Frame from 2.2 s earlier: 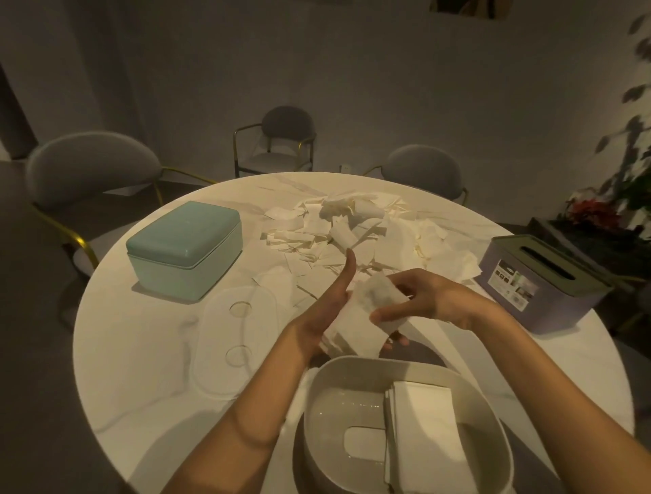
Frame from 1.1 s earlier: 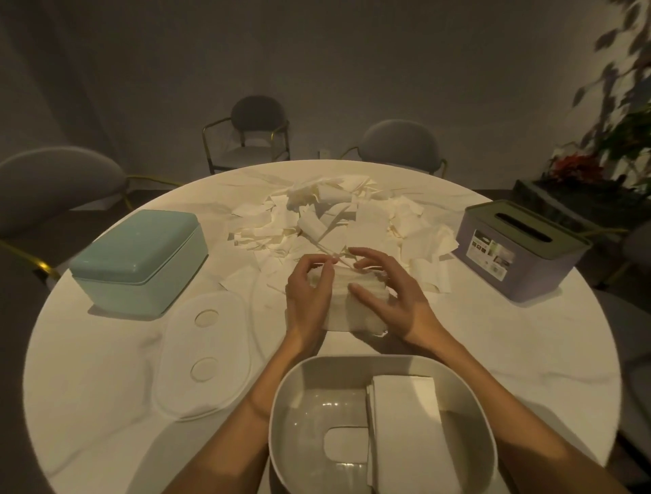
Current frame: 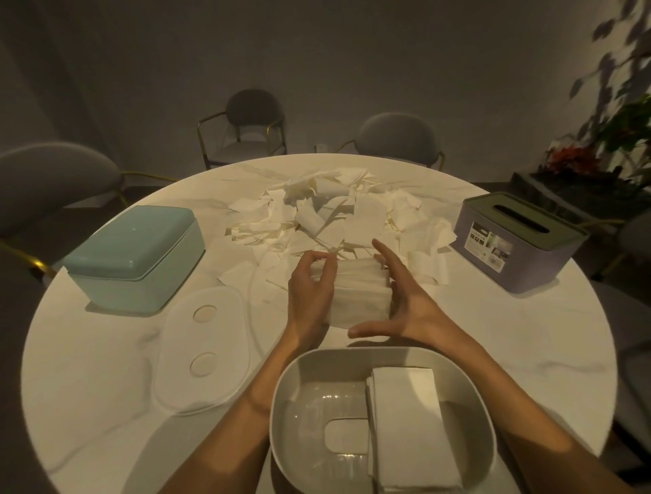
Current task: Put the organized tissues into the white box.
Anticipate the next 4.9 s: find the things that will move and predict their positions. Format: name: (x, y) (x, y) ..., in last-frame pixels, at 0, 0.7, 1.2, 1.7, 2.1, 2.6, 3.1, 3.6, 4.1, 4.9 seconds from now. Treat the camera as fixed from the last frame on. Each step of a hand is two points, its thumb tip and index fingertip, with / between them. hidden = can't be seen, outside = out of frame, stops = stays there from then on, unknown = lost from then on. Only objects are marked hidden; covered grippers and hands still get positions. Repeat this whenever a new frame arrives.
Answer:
stack of folded white tissues: (358, 292) (356, 295) (353, 297) (352, 273) (346, 303) (338, 379) (337, 395) (346, 399) (350, 402) (336, 410)
left hand: (335, 251)/(336, 257) (346, 260)/(342, 271) (354, 278)/(347, 265) (350, 290)/(343, 261) (353, 312)/(345, 271) (339, 391)/(307, 313) (324, 452)/(311, 387) (340, 455)/(343, 372) (340, 456)/(351, 387) (249, 291)/(248, 277)
right hand: (352, 333)/(371, 244) (359, 307)/(365, 253) (366, 297)/(357, 267) (378, 287)/(374, 255) (359, 262)/(351, 258) (341, 395)/(338, 381) (331, 419)/(342, 410) (371, 404)/(366, 395) (398, 450)/(380, 395) (321, 308)/(292, 270)

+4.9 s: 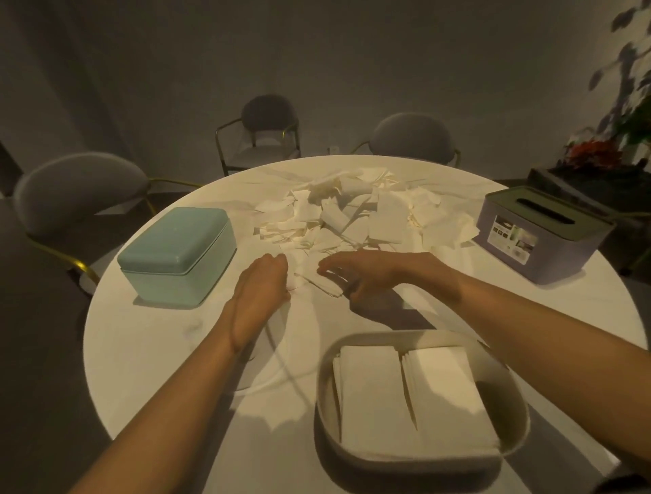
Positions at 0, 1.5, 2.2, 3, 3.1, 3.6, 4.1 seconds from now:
stack of folded white tissues: (321, 278) (369, 275) (351, 276) (335, 271) (334, 270) (348, 288) (363, 303)
bunch of loose white tissues: hidden (439, 234) (439, 234) (411, 228) (407, 223) (380, 266) (390, 258)
left hand: (280, 286)/(279, 273) (349, 235)/(360, 249) (370, 258)/(377, 263) (346, 250)/(356, 251) (344, 249)/(352, 250) (348, 239)/(384, 262) (392, 300)/(391, 292)
right hand: (350, 301)/(320, 266) (385, 260)/(379, 245) (435, 251)/(437, 211) (432, 221)/(426, 212) (430, 216)/(421, 208) (397, 252)/(383, 241) (399, 237)/(389, 238)

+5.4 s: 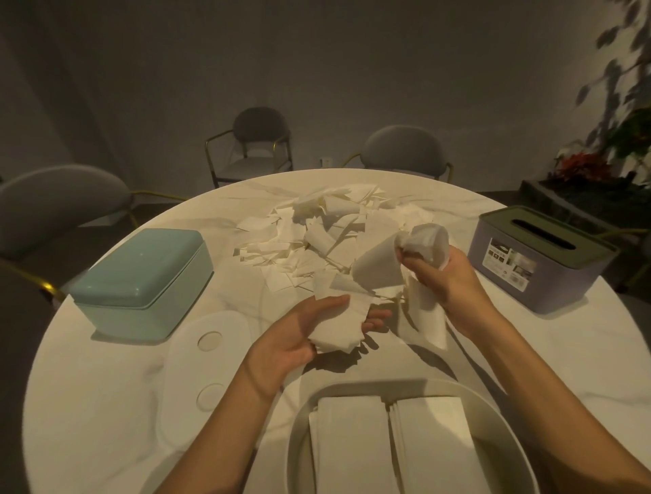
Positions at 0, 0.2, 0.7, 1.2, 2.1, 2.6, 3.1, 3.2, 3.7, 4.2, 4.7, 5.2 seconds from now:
stack of folded white tissues: (340, 316) (337, 311) (338, 321) (341, 322) (353, 329) (324, 308) (336, 314) (337, 320) (344, 312) (334, 309) (335, 314) (350, 331)
bunch of loose white tissues: (409, 267) (408, 264) (358, 302) (367, 269) (357, 321) hidden hidden hidden hidden hidden hidden hidden
folded white tissue: hidden (412, 337) (412, 337) (412, 337) (412, 337) (412, 337) (381, 335) (368, 325) (346, 312) hidden hidden hidden
small bunch of white tissues: hidden hidden hidden hidden hidden (423, 278) (421, 281) (420, 281) (418, 283) (429, 273) (375, 288) (366, 315)
left hand: (351, 302)/(371, 309) (349, 298)/(355, 301) (333, 262)/(372, 289) (364, 307)/(376, 296) (366, 330)/(374, 302) (341, 307)/(352, 298) (360, 299)/(366, 290) (364, 282)/(379, 300) (365, 304)/(374, 307) (358, 299)/(365, 303) (344, 287)/(348, 291) (357, 282)/(377, 302)
right hand: (396, 253)/(403, 240) (406, 245)/(409, 229) (363, 278)/(364, 269) (386, 259)/(379, 259) (368, 288)/(364, 286) (388, 364)/(375, 328) (381, 299)/(367, 294) (370, 290)/(362, 281) (403, 307)/(418, 266) (432, 279)/(435, 269) (397, 265)/(390, 256) (374, 287)/(364, 278)

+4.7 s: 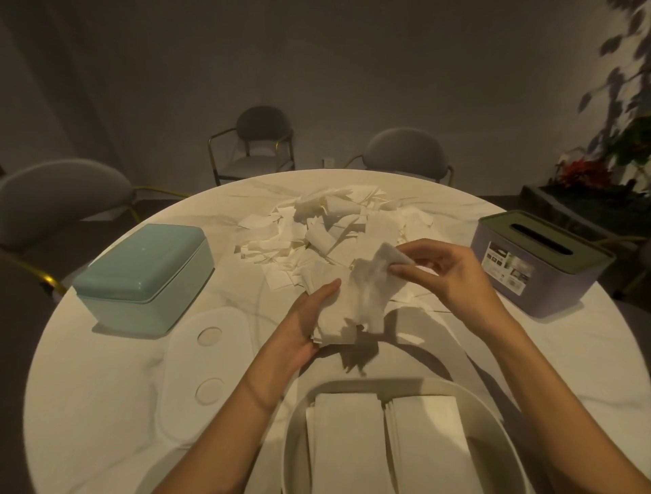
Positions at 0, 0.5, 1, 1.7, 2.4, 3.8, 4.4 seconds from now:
stack of folded white tissues: (334, 313) (348, 329) (351, 335) (337, 318) (327, 308) (342, 324) (355, 321)
small bunch of white tissues: (374, 287) (364, 314) (373, 300) (383, 290) (393, 273) (380, 316) (404, 311)
left hand: (343, 286)/(347, 290) (357, 281)/(375, 302) (356, 290)/(372, 302) (352, 305)/(353, 281) (343, 293)/(337, 271) (352, 279)/(367, 298) (376, 291)/(380, 289)
right hand: (396, 266)/(390, 256) (373, 286)/(364, 277) (382, 270)/(371, 267) (394, 273)/(394, 263) (422, 249)/(416, 246) (368, 286)/(369, 284) (376, 260)/(374, 268)

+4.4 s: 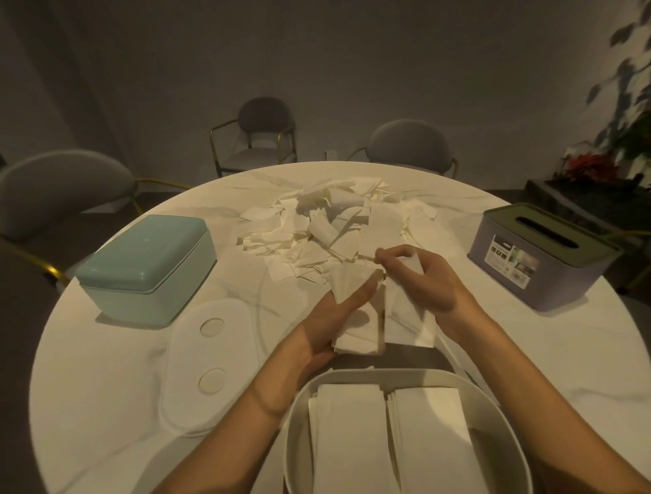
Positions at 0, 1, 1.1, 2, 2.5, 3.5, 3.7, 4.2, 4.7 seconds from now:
stack of folded white tissues: (358, 314) (353, 315) (354, 316) (335, 298) (333, 298) (355, 319) (356, 323) (352, 314) (357, 312)
small bunch of white tissues: (407, 304) (366, 298) (366, 300) hidden hidden hidden hidden hidden hidden
long white tissue: (384, 226) (384, 226) (384, 226) (384, 226) (383, 218) (355, 280) (357, 284) (363, 294) (362, 307)
left hand: (379, 284)/(383, 281) (344, 257)/(386, 287) (353, 265)/(387, 292) (349, 267)/(367, 292) (347, 264)/(363, 290) (371, 283)/(392, 303) (379, 295)/(394, 310) (357, 276)/(377, 283) (345, 262)/(376, 277)
right hand: (379, 252)/(377, 261) (368, 281)/(368, 267) (370, 280)/(371, 263) (363, 268)/(375, 221) (398, 231)/(394, 211) (376, 253)/(366, 266) (379, 253)/(371, 266) (378, 258)/(364, 261) (356, 288)/(364, 261)

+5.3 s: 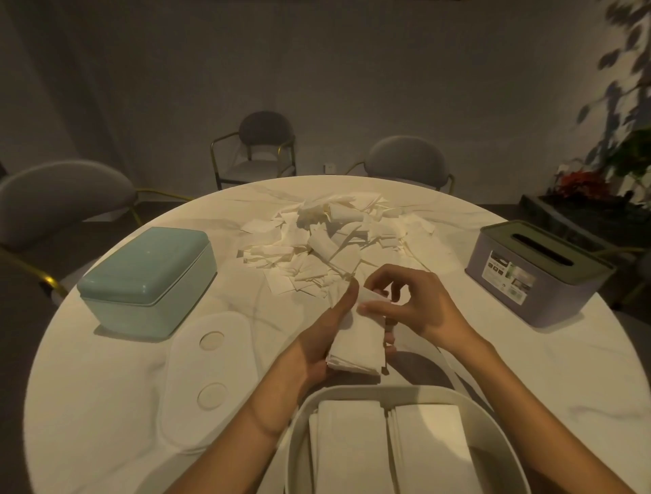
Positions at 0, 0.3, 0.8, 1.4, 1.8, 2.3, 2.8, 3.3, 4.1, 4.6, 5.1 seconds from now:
stack of folded white tissues: (358, 331) (355, 334) (347, 309) (345, 310) (347, 312) (349, 302) (364, 398) (350, 428) (349, 443) stops
flat folded white tissue: hidden hidden hidden hidden hidden (386, 303) (386, 303) (386, 303) (386, 303) (384, 274) (398, 301)
left hand: (366, 280)/(387, 306) (378, 296)/(380, 310) (351, 291)/(338, 289) (345, 315)/(335, 290) (333, 323)/(327, 295) (333, 316)/(326, 291) (372, 425)/(334, 384) (355, 483)/(315, 429) (341, 318)/(328, 316) (353, 297)/(353, 297) (356, 280)/(351, 274)
right hand: (362, 303)/(366, 287) (361, 317)/(354, 287) (352, 311)/(355, 262) (364, 312)/(359, 290) (367, 321)/(362, 295) (374, 308)/(368, 287) (384, 369)/(365, 345) (354, 413)/(362, 376) (380, 315)/(376, 271) (395, 297)/(381, 266) (370, 286)/(374, 279)

